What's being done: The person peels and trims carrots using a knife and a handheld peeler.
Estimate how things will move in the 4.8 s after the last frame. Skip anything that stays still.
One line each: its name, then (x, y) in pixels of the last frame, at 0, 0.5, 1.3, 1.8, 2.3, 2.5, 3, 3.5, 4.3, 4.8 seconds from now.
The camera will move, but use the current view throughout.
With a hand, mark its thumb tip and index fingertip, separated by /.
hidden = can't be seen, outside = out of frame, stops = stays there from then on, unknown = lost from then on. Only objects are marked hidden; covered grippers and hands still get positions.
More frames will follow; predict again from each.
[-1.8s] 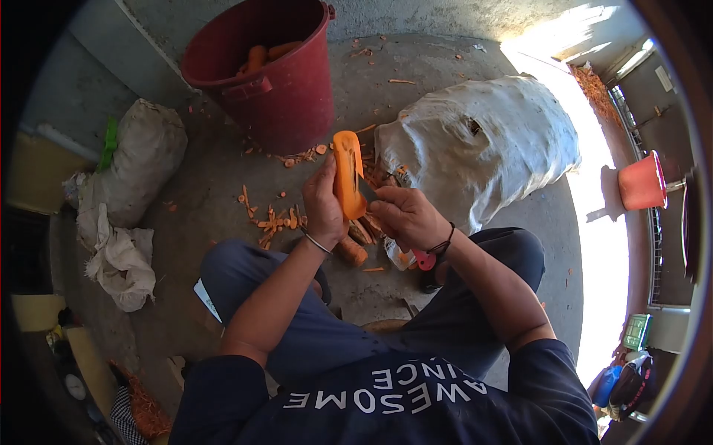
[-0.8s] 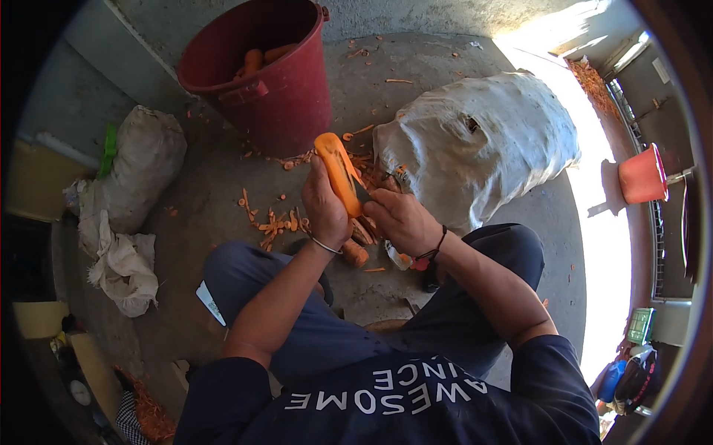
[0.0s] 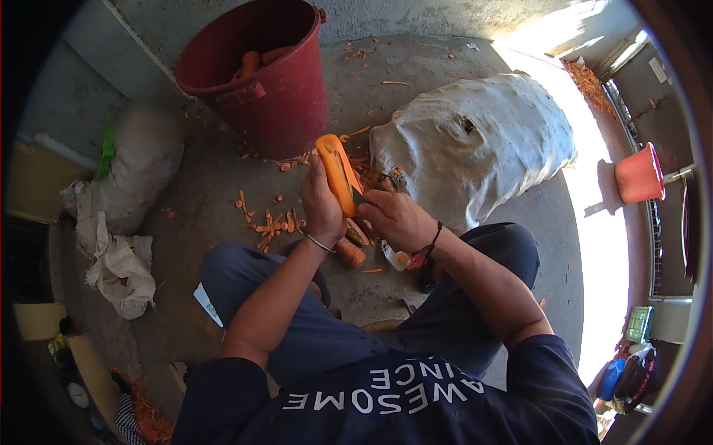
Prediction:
large peeled carrot: (338, 176) (326, 164) (347, 166) (344, 166) (342, 165) (343, 165) (344, 165) (342, 167) (330, 165) (318, 165)
knife with red handle: (369, 207) (391, 171) (362, 191) (361, 192) (358, 192) (360, 192) (360, 193) (351, 198) (342, 199) (336, 202)
left hand: (305, 158)/(336, 155) (291, 152)/(318, 143) (313, 171)/(347, 157) (311, 173)/(343, 155) (320, 174)/(339, 153) (331, 175)/(341, 153) (329, 170)/(343, 157) (303, 160)/(340, 156) (295, 162)/(323, 151) (272, 154)/(307, 145)
right hand: (365, 217)/(367, 218) (391, 178)/(388, 184) (361, 199)/(366, 199) (360, 202)/(363, 196) (357, 201)/(358, 198) (358, 200)/(358, 198) (354, 199)/(357, 197) (353, 196)/(349, 202) (344, 195)/(331, 215) (333, 203)/(332, 212)

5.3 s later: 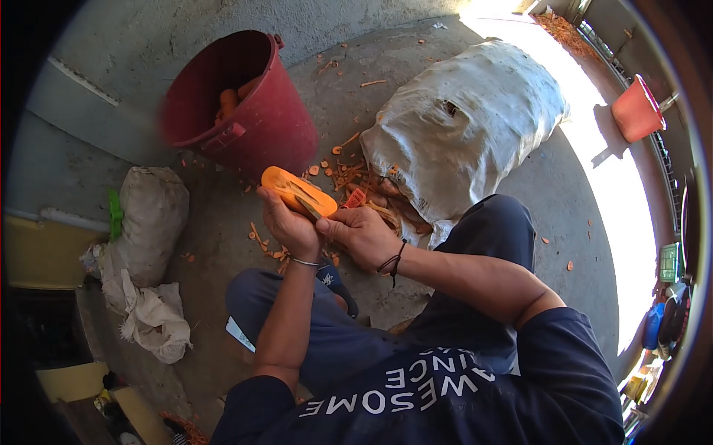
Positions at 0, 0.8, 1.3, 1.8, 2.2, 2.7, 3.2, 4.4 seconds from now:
knife with red handle: (323, 220) (324, 224) (328, 225) (331, 228) (334, 227) (327, 228) (331, 226) (354, 209)
left hand: (251, 192)/(285, 179) (238, 190)/(271, 176) (241, 188)/(273, 175) (257, 181)/(293, 174) (255, 178)/(293, 172) (249, 181)/(285, 173) (251, 185)/(290, 177) (262, 166)/(297, 168)
right hand: (320, 224)/(326, 234) (322, 227)/(327, 237) (323, 229)/(330, 232) (320, 234)/(331, 243) (325, 229)/(332, 239) (318, 229)/(327, 243) (323, 226)/(331, 239) (350, 207)/(359, 223)

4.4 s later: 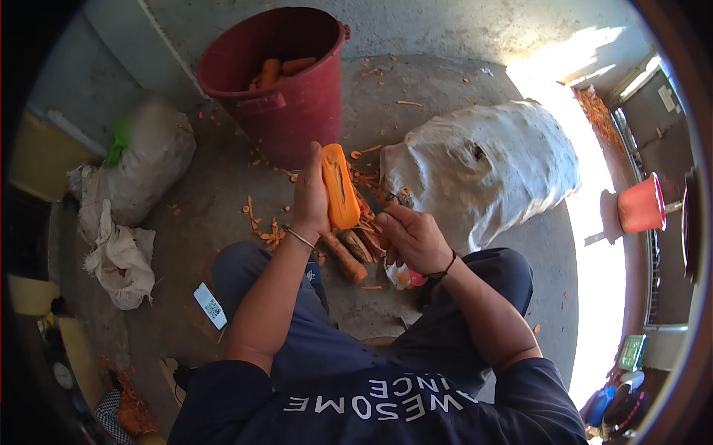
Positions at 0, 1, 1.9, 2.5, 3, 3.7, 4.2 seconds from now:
large peeled carrot: (340, 187) (355, 196) (346, 195) (358, 206) (373, 205) (380, 216) (375, 202)
knife with red handle: (383, 218) (382, 231) (378, 227) (416, 215) (414, 195) (403, 194) (410, 201)
left hand: (306, 145)/(337, 160) (330, 154)/(354, 173) (309, 155)/(341, 168) (329, 174)/(355, 180) (359, 170)/(382, 176) (378, 184)/(386, 187) (361, 169)/(377, 174)
right hand: (381, 215)/(382, 232) (375, 232)/(379, 237) (370, 224)/(377, 238) (405, 190)/(402, 202) (382, 210)/(402, 197) (393, 216)/(407, 206) (405, 192)/(407, 198)

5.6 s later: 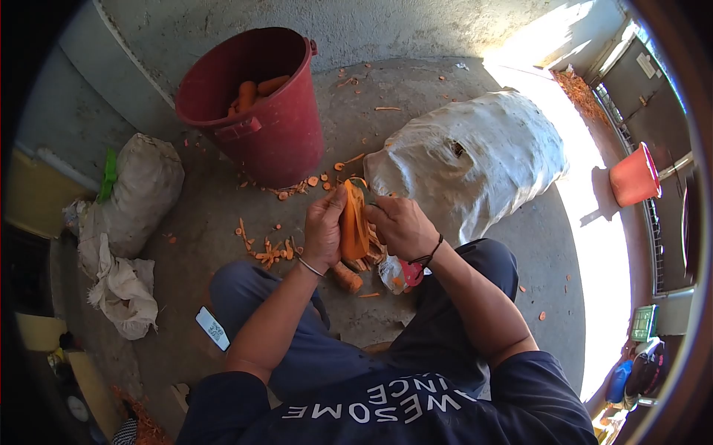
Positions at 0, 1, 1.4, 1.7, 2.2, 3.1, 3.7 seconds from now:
large peeled carrot: (353, 220) (348, 211) (350, 214) (339, 203) (335, 208) (336, 210) (331, 206)
knife with red handle: (383, 216) (382, 198) (416, 176) (394, 204) (373, 209) (369, 226) (358, 236)
thin carrot strip: hidden (354, 190) (384, 163) hidden hidden hidden hidden
left hand: (340, 188)/(356, 193) (325, 182)/(341, 179) (333, 185)/(345, 184) (311, 176)/(332, 174) (330, 175)/(342, 176) (332, 180)/(341, 174) (323, 176)/(334, 170)
right hand: (364, 215)/(377, 220) (362, 212)/(379, 204) (390, 185)/(401, 184) (381, 207)/(394, 210) (371, 215)/(378, 217) (360, 226)/(373, 236) (354, 239)/(364, 251)

